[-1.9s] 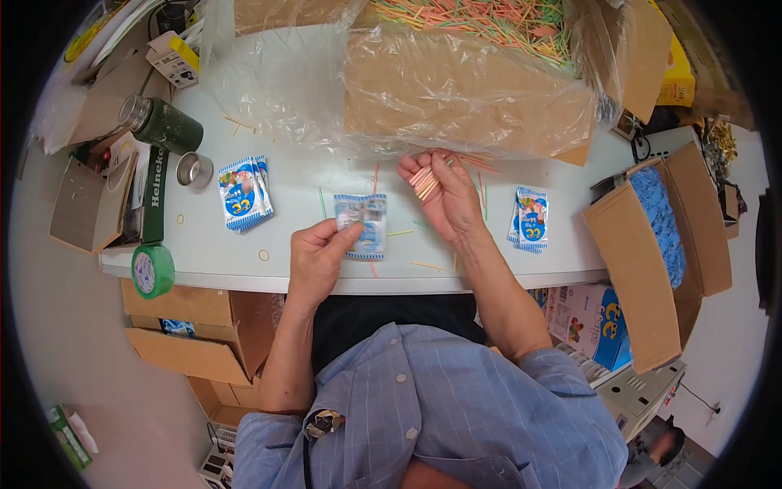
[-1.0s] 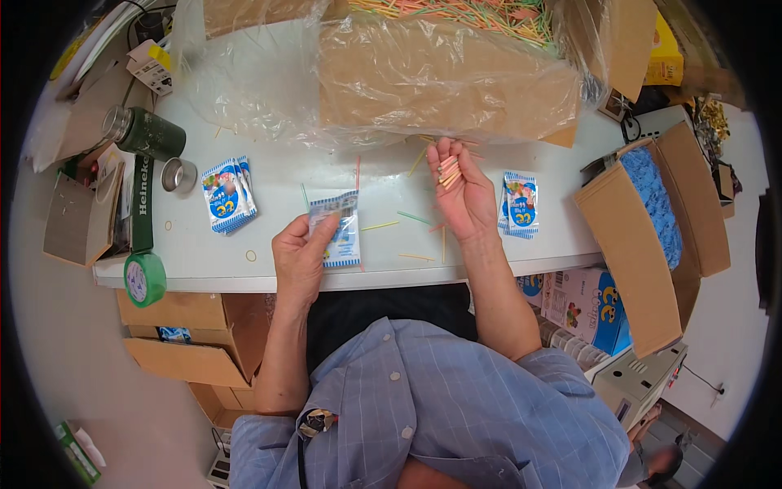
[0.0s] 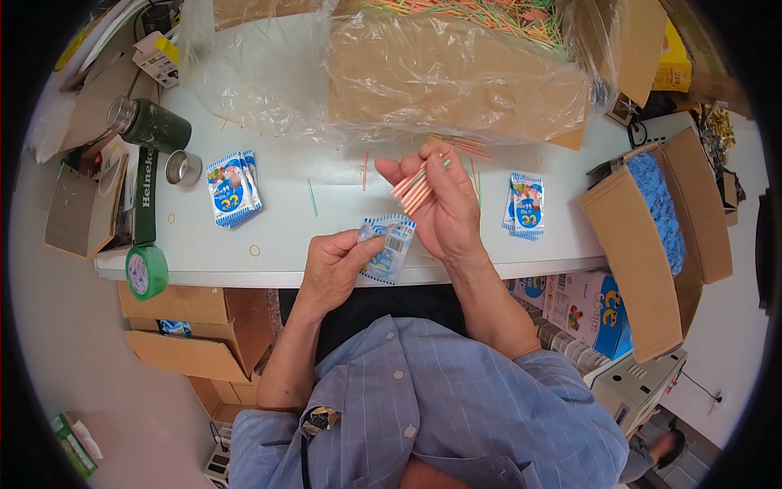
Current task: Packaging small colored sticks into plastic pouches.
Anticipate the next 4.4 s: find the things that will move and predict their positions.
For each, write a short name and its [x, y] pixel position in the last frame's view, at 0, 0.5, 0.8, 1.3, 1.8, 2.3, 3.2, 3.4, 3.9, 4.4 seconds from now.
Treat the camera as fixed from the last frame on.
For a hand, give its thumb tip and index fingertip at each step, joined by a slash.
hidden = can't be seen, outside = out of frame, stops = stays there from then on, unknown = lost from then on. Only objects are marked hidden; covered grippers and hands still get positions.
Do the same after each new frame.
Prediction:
blue and white pouch with clear back: [386, 248] [392, 251] [391, 249] [387, 240] [376, 218] [479, 204] [519, 206] stops
blue and white cartoon pouch: [230, 188] [230, 188] [230, 188] [230, 188] [230, 188] [230, 188] [231, 183] [217, 189] [477, 95] [449, 109]
bundle of mostly pink sticks: [419, 186] [422, 189] [414, 197] [403, 205] [378, 224] [473, 211] [510, 208] stops
left hand: [377, 241]/[386, 236] [385, 244]/[396, 240] [384, 240]/[394, 239] [382, 239]/[390, 236] [377, 216]/[383, 209] [243, 190]/[216, 188] [215, 191]/[207, 198] [204, 202]/[202, 203] [436, 96]/[420, 85] [428, 105]/[422, 92]
right hand: [442, 157]/[424, 150] [446, 160]/[427, 153] [434, 171]/[418, 165] [411, 188]/[393, 188] [402, 186]/[396, 159] [488, 196]/[484, 191] outside outside [481, 86]/[479, 55] [486, 25]/[481, 14]

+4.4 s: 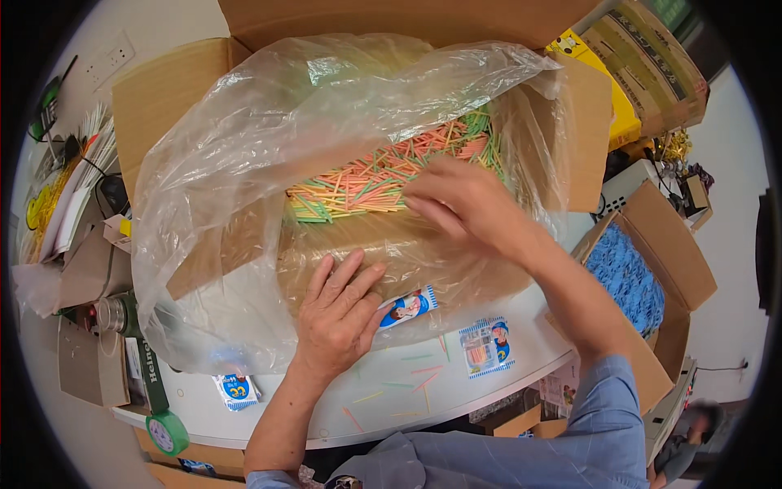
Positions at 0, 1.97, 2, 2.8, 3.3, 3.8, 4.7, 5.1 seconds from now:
blue and white cartoon pouch: [403, 308] [417, 294] [412, 295] [344, 357] [351, 384] [363, 388] [380, 403] [390, 406]
bundle of multicolored sticks: hidden [413, 358] [411, 358] [400, 348] [404, 346] [401, 375] [415, 364] [413, 373]
left hand: [384, 310]/[375, 302] [385, 285]/[405, 281] [384, 288]/[404, 285] [328, 358]/[337, 351] [341, 385]/[343, 377] [357, 387]/[357, 383] [364, 400]/[370, 391] [378, 405]/[381, 393]
right hand: [424, 212]/[417, 199] [397, 346]/[391, 362] [395, 347]/[388, 362] [388, 356]/[387, 348] [393, 353]/[391, 348] [403, 358]/[391, 359] [423, 342]/[410, 345] [427, 351]/[409, 355]

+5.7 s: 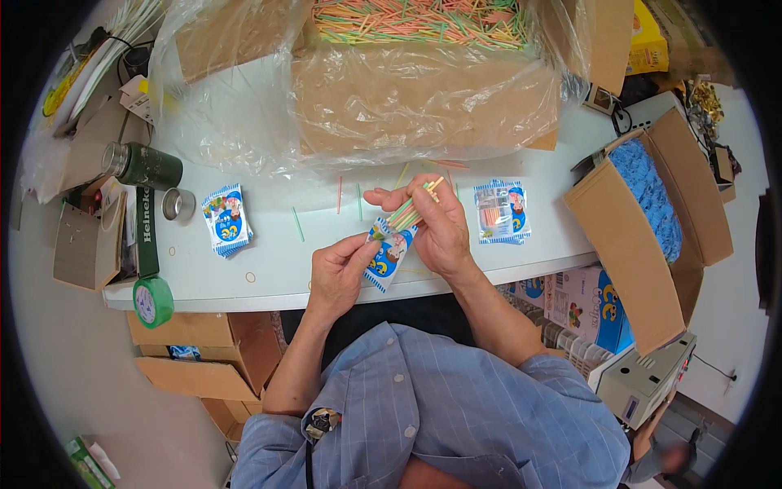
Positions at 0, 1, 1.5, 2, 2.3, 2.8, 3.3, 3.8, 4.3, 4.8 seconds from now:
blue and white cartoon pouch: [386, 253] [386, 239] [477, 217] [499, 212] stops
blue and white cartoon pouch: [225, 218] [225, 218] [225, 218] [225, 218] [222, 220] [211, 214] [184, 208] [172, 188] [416, 209] [286, 216]
bundle of green and yellow sticks: hidden hidden hidden hidden hidden hidden [345, 39] [399, 59] [383, 260] [408, 193]
left hand: [375, 246]/[381, 237] [374, 240]/[375, 225] [246, 225]/[220, 222] [220, 219]/[205, 224] [213, 222]/[208, 230] [204, 222]/[204, 233] [182, 226]/[185, 230] [187, 197]/[199, 195] [394, 195]/[392, 201] [276, 213]/[282, 206]
right hand: [423, 188]/[411, 189] [397, 198]/[371, 189] [470, 204]/[471, 186] [511, 190]/[525, 175] [482, 68]/[481, 62] [349, 45]/[349, 38] [353, 28]/[350, 16] [395, 71]/[408, 100] [368, 250]/[372, 264] [393, 199]/[394, 196]

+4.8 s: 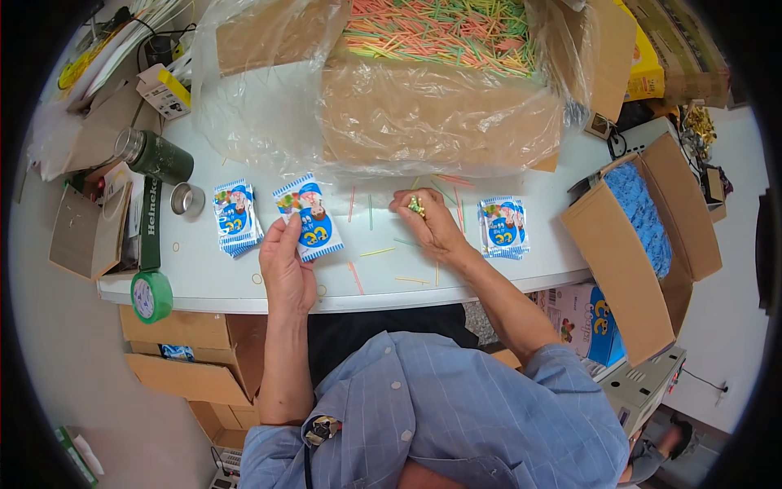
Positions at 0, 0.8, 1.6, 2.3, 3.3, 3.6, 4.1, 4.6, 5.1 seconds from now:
blue and white cartoon pouch: [308, 218] [376, 257] [385, 261] [382, 250] [376, 241] [383, 244] [495, 228] stops
bundle of green and yellow sticks: [417, 207] [439, 205] [407, 219] [391, 222] hidden hidden hidden hidden hidden
left hand: [292, 216]/[298, 210] [368, 251]/[373, 247] [382, 260]/[383, 246] [379, 249]/[378, 235] [371, 248]/[367, 231] [379, 253]/[373, 235] [239, 213]/[210, 215] [238, 215]/[210, 218] [228, 222]/[210, 219]
right hand: [403, 211]/[403, 208] [445, 188]/[426, 197] [404, 211]/[388, 226] [391, 212]/[378, 213] [398, 252]/[393, 209] [389, 247]/[389, 217] [491, 221]/[496, 203] [415, 43]/[416, 38] [364, 53]/[360, 47]

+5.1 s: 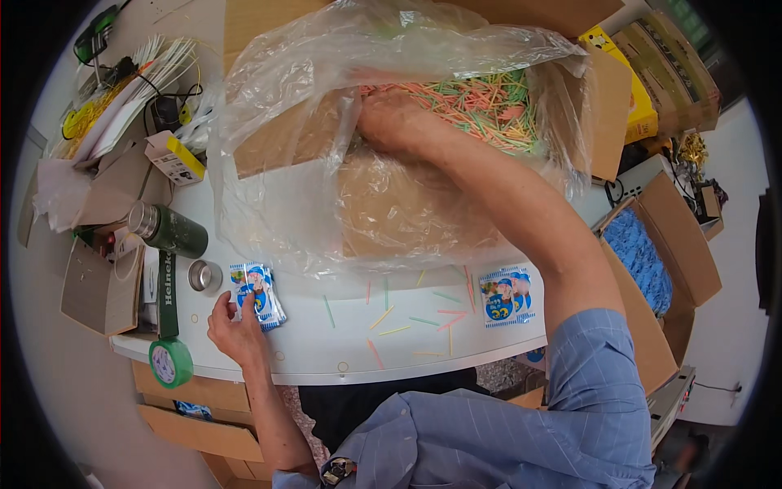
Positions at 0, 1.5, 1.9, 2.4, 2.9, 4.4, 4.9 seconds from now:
blue and white cartoon pouch: [253, 292] [427, 288] [350, 298] [346, 316] [386, 329] [399, 337] [403, 343]
bundle of mostly yellow sticks: hidden [410, 338] [431, 287] [425, 291] [444, 286] [432, 291] [421, 302]
left hand: [248, 300]/[229, 295] [402, 274]/[411, 278] [341, 297]/[340, 287] [338, 313]/[337, 302] [377, 323]/[378, 315] [385, 332]/[391, 325] [393, 336]/[399, 328]
right hand: [372, 132]/[368, 124] [399, 322]/[389, 342] [413, 297]/[409, 296] [414, 298]/[410, 289] [445, 271]/[432, 277] [445, 268]/[423, 277] [426, 286]/[409, 292]

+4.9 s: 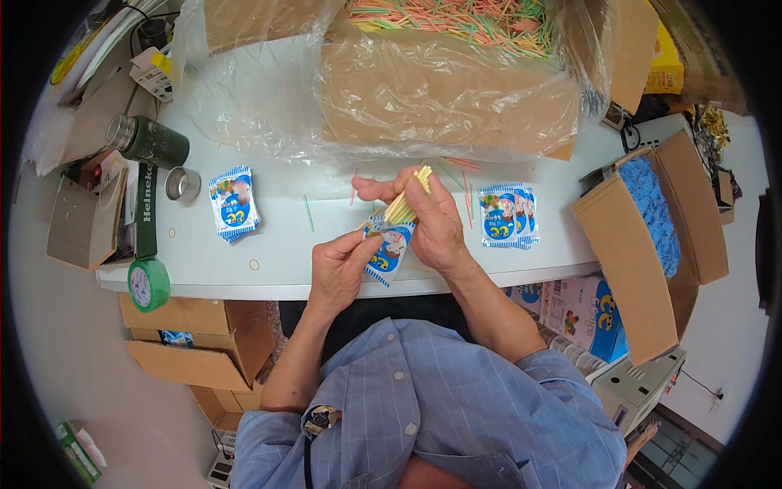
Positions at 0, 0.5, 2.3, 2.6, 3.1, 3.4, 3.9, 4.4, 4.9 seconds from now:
blue and white cartoon pouch: [386, 249] [382, 245] [483, 221] [502, 214] [484, 214] stops
blue and white cartoon pouch: [233, 202] [233, 202] [233, 202] [233, 202] [222, 200] [192, 190] [172, 203] [151, 213] [406, 224]
bundle of yellow and orange sticks: hidden hidden hidden hidden hidden hidden hidden [430, 28] [392, 271]
left hand: [377, 241]/[384, 234] [375, 239]/[378, 226] [233, 207]/[212, 209] [226, 204]/[214, 213] [209, 208]/[205, 218] [192, 212]/[195, 222] [177, 224]/[184, 214] [171, 219]/[181, 204] [381, 200]/[388, 207]
right hand: [415, 179]/[395, 186] [389, 197]/[379, 197] [493, 212]/[495, 215] [516, 200]/[528, 203] [426, 21]/[426, 15] [370, 30]/[373, 24] [372, 28]/[369, 21] [414, 26]/[410, 52] [375, 238]/[372, 255]

